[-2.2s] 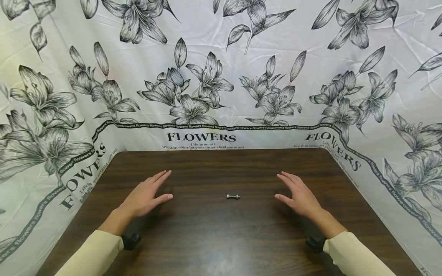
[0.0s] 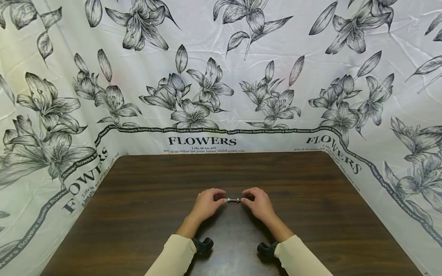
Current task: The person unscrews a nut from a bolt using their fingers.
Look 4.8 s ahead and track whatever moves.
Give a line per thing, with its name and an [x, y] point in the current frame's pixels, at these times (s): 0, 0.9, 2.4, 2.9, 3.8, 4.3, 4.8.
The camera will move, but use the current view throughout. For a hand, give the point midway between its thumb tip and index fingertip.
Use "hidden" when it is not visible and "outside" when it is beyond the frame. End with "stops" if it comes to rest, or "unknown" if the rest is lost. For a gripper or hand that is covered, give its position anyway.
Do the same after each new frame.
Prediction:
silver metal bolt: [233, 200] [233, 200] [233, 181] stops
small silver hex nut: [238, 200] [238, 200] [239, 180] stops
left hand: [222, 198] [224, 201] [224, 181] [223, 182] [225, 184] stops
right hand: [238, 198] [234, 202] [236, 182] [234, 182] stops

